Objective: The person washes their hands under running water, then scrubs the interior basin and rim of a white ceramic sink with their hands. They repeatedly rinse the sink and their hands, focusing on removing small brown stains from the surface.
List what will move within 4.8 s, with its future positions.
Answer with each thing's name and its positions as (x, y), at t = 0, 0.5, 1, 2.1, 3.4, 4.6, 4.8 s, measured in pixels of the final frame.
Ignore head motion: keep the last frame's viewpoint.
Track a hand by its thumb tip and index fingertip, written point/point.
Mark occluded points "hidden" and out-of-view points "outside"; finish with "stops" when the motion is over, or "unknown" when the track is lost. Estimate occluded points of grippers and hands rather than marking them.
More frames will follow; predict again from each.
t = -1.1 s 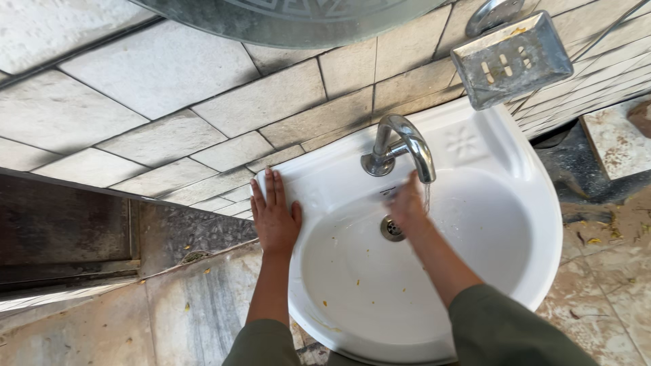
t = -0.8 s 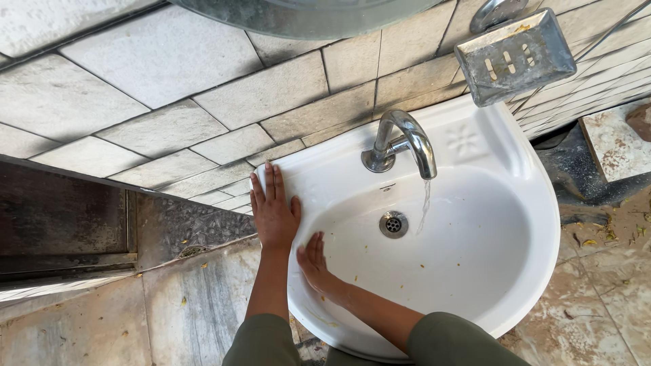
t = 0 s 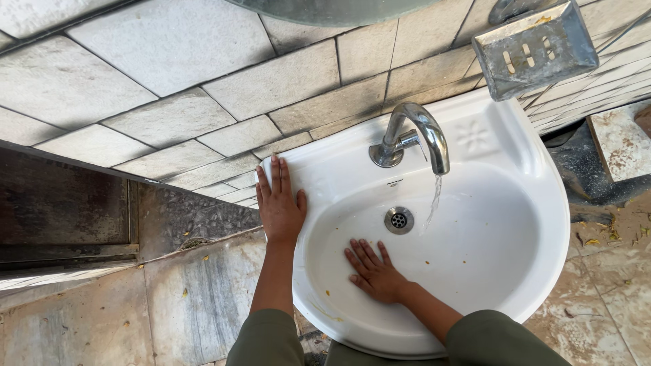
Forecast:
left hand: (300, 190)/(280, 160) (300, 190)/(282, 160) (407, 207)/(387, 181) (308, 232)/(287, 210) (308, 274)/(284, 260) (369, 288)/(367, 251) (407, 305)/(393, 266)
right hand: (351, 278)/(347, 249) (431, 227)/(444, 200) (441, 206)/(436, 203) (391, 203)/(378, 205) (332, 312)/(320, 279) (400, 287)/(394, 261) (408, 278)/(403, 254)

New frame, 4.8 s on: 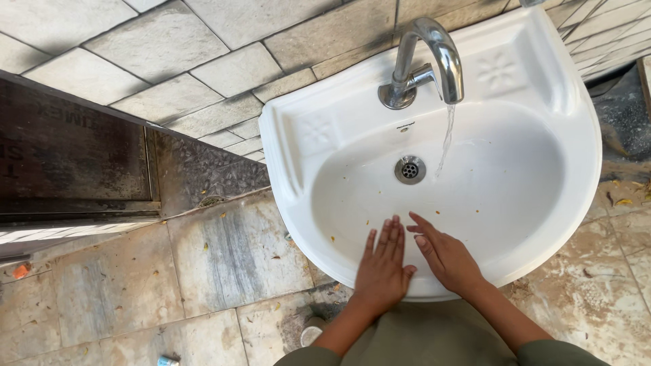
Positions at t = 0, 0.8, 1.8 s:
left hand: (418, 265)/(404, 226) (383, 296)/(390, 246) (458, 136)/(463, 151)
right hand: (419, 237)/(414, 212) (458, 212)/(441, 199) (468, 136)/(442, 126)

